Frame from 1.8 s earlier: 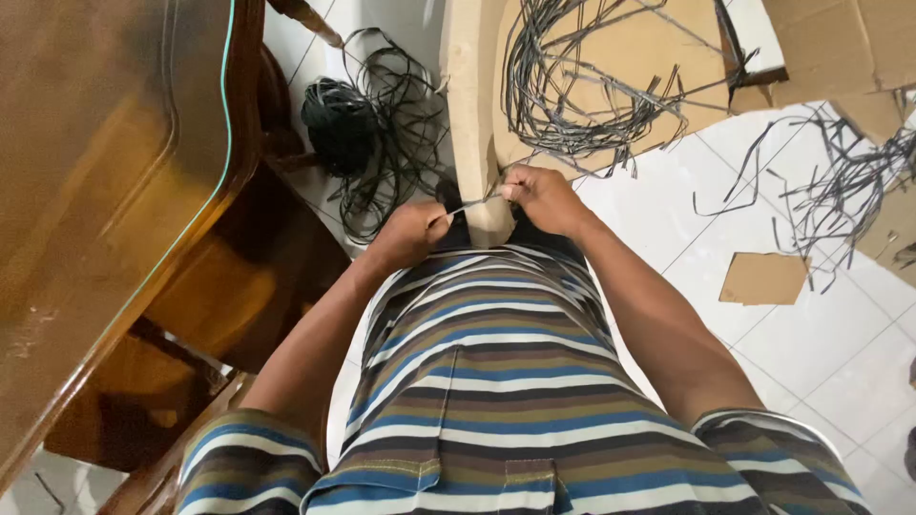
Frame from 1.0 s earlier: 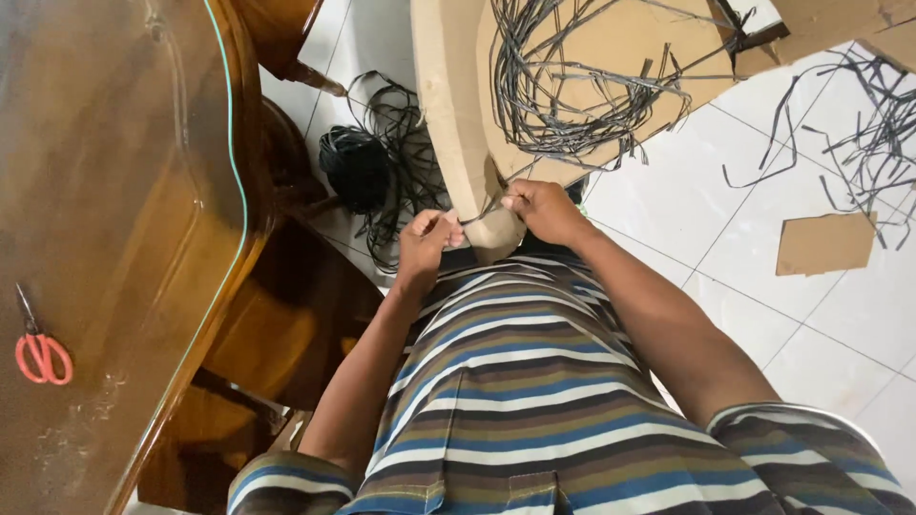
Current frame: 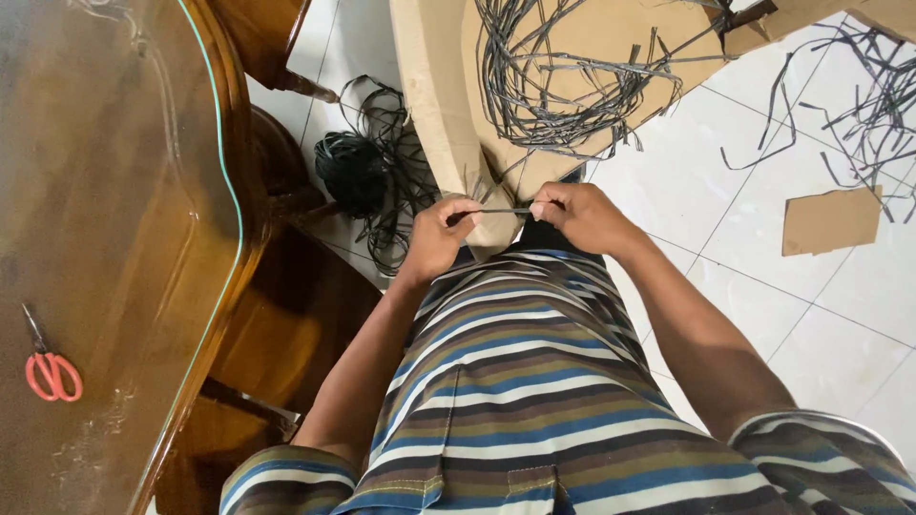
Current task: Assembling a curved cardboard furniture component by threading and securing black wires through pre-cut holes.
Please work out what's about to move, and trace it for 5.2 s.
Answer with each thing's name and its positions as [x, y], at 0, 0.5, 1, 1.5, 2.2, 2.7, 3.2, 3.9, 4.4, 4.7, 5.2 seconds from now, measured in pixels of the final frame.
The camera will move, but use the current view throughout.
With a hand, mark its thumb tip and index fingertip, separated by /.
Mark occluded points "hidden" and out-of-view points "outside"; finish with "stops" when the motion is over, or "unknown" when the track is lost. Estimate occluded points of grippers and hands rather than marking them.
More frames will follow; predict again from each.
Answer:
black plastic tie string: [501, 210] [479, 198] [478, 204] [467, 207] [463, 203] [463, 211] [461, 211] [463, 209] [466, 212] [485, 196] [477, 198]
left hand: [475, 213]/[480, 203] [472, 206]/[471, 209] [471, 203]/[473, 212] [461, 199]/[469, 205] [463, 226]/[448, 189] [460, 223]/[450, 192] [458, 217]/[457, 212] [471, 219]/[459, 220] [456, 230]/[446, 235] [448, 209]/[417, 191] [439, 126]/[394, 119]
right hand: [536, 212]/[538, 216] [489, 166]/[467, 150] [494, 206]/[493, 213] [473, 221]/[467, 192] [470, 207]/[469, 206] [472, 214]/[478, 216] [471, 213]/[468, 218] [471, 212]/[467, 213] [478, 195]/[487, 193] [543, 191]/[543, 189] [624, 156]/[619, 153]

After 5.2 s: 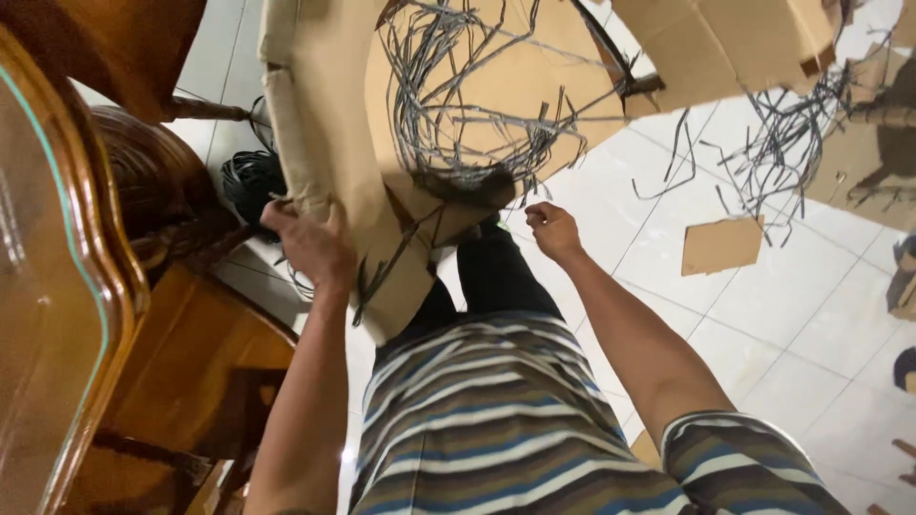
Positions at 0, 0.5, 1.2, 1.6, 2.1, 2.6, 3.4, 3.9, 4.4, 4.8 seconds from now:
black plastic tie string: hidden hidden [585, 43] [846, 109] outside [664, 335] [679, 282] [605, 317] [696, 284] [745, 222]
left hand: [336, 203]/[283, 199] [332, 205]/[262, 186] [334, 207]/[267, 188] [418, 241]/[369, 219] [508, 311]/[529, 285] [545, 269]/[581, 272] [649, 285]/[642, 300] [594, 336]/[589, 333] [685, 300]/[682, 299] [696, 250]/[689, 254]
right hand: [530, 219]/[527, 213] [460, 139]/[454, 125] [610, 51]/[607, 24] outside outside [679, 318]/[662, 326] [732, 310]/[703, 278] [619, 317]/[613, 333] [710, 267]/[718, 293] [803, 170]/[794, 205]

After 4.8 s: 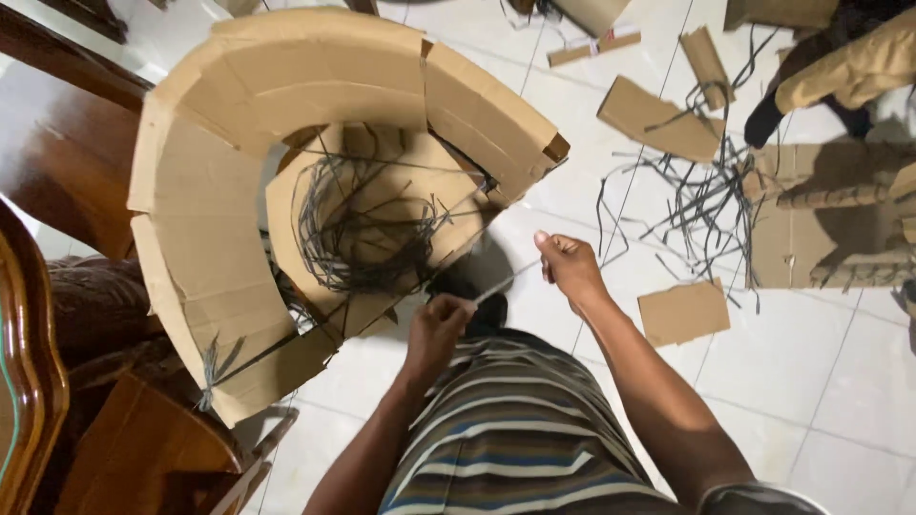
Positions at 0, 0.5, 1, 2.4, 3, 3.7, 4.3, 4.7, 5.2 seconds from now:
black plastic tie string: [507, 282] [514, 224] [580, 174] [521, 176] [486, 140] [534, 97] [534, 122] [541, 106] [523, 97]
left hand: [469, 311]/[470, 315] [413, 211]/[416, 218] [442, 191]/[440, 198] [471, 236]/[470, 236] [478, 172]/[486, 187] [540, 81]/[542, 91] [553, 117]/[510, 125] [552, 114]/[539, 108] [534, 103]/[533, 107]
right hand: [539, 233]/[545, 263] [610, 196]/[602, 210] [596, 151]/[594, 166] [527, 146]/[527, 152] [559, 52]/[555, 67] [538, 98]/[548, 101] [553, 116]/[567, 111] [544, 95]/[562, 98] [519, 41]/[520, 66]

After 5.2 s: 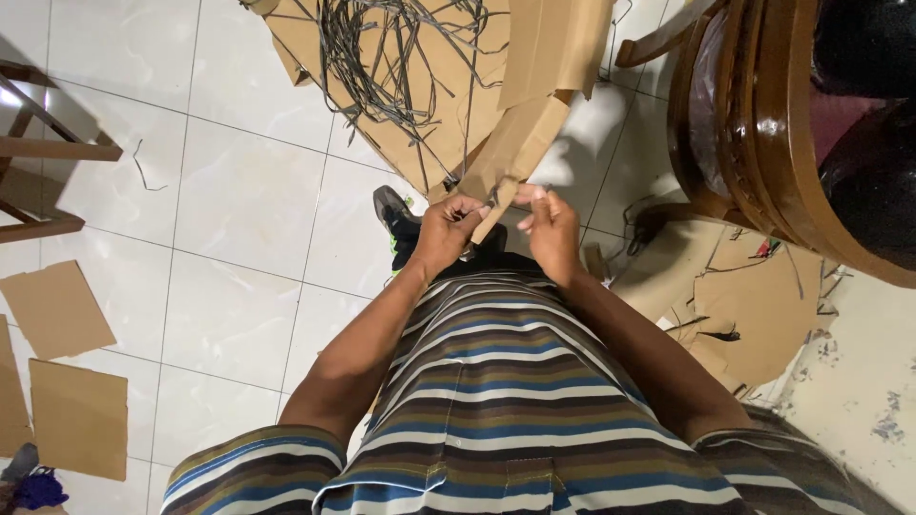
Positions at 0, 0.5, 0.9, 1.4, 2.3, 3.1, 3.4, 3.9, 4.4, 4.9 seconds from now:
black plastic tie string: [491, 200] [484, 213] [473, 211] [474, 198] [491, 214] [483, 207] [471, 210] [472, 219] [458, 214] [459, 220]
left hand: [486, 213]/[485, 213] [480, 221]/[489, 212] [474, 224]/[475, 231] [482, 213]/[480, 228] [483, 200]/[485, 217] [478, 196]/[475, 218] [468, 186]/[470, 198] [464, 239]/[457, 218] [445, 199]/[441, 218] [419, 194]/[413, 214]
right hand: [542, 192]/[521, 196] [480, 224]/[474, 222] [467, 214]/[467, 213] [487, 198]/[480, 190] [511, 222]/[509, 224] [487, 221]/[494, 193] [480, 229]/[483, 228] [482, 225]/[477, 228] [472, 220]/[469, 217] [493, 233]/[491, 235]

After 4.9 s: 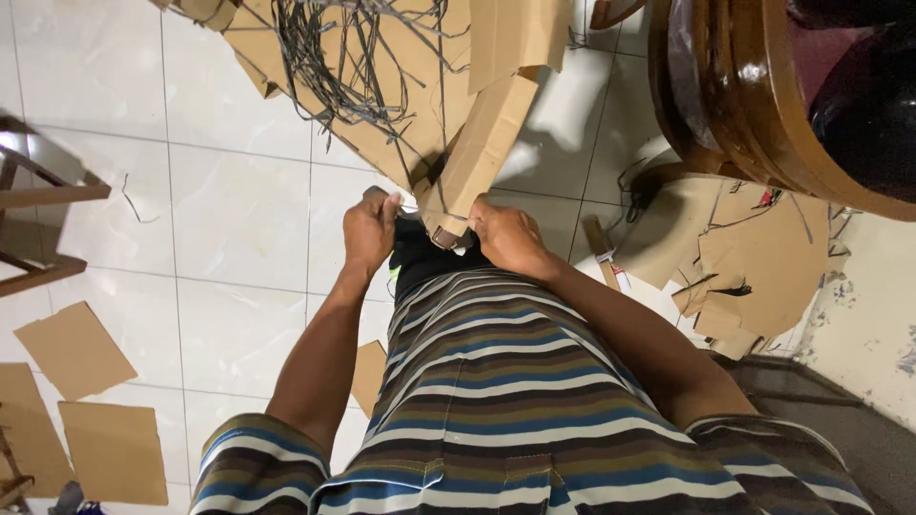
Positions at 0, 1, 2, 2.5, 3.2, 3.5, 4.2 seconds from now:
black plastic tie string: [441, 215] [455, 208] [462, 214] [467, 204] [464, 206] [467, 209] [472, 204]
left hand: [396, 195]/[393, 215] [459, 167]/[467, 181] [456, 204]/[461, 214] [470, 201]/[474, 203] [467, 208]/[471, 212] [459, 206]/[465, 208] [461, 204]/[462, 213]
right hand: [477, 223]/[476, 225] [469, 220]/[470, 223] [470, 223]/[472, 227] [481, 220]/[481, 228] [476, 200]/[480, 203] [479, 216]/[479, 216] [488, 205]/[480, 212]

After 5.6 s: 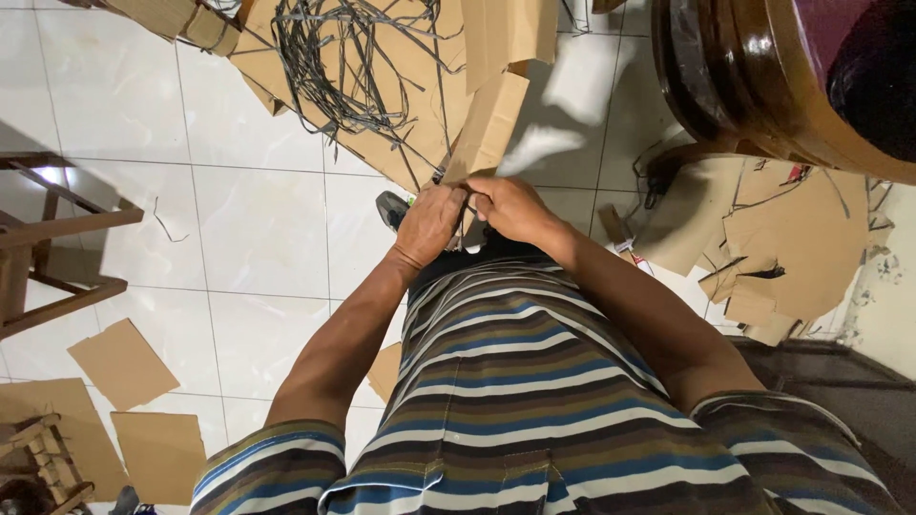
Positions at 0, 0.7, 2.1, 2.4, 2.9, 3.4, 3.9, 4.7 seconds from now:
black plastic tie string: [468, 200] [465, 206] [499, 178] [394, 163] [458, 183] [454, 184] [437, 171] [437, 171]
left hand: [459, 202]/[466, 186] [453, 211]/[446, 203] [490, 196]/[466, 158] [499, 198]/[468, 158] [474, 187]/[449, 140] [479, 183]/[450, 148] [484, 181]/[453, 153] [480, 192]/[456, 157]
right hand: [474, 197]/[457, 185] [483, 207]/[493, 203] [495, 160]/[511, 165] [413, 64]/[420, 62] [447, 80]/[440, 78] [446, 69]/[441, 53] outside outside

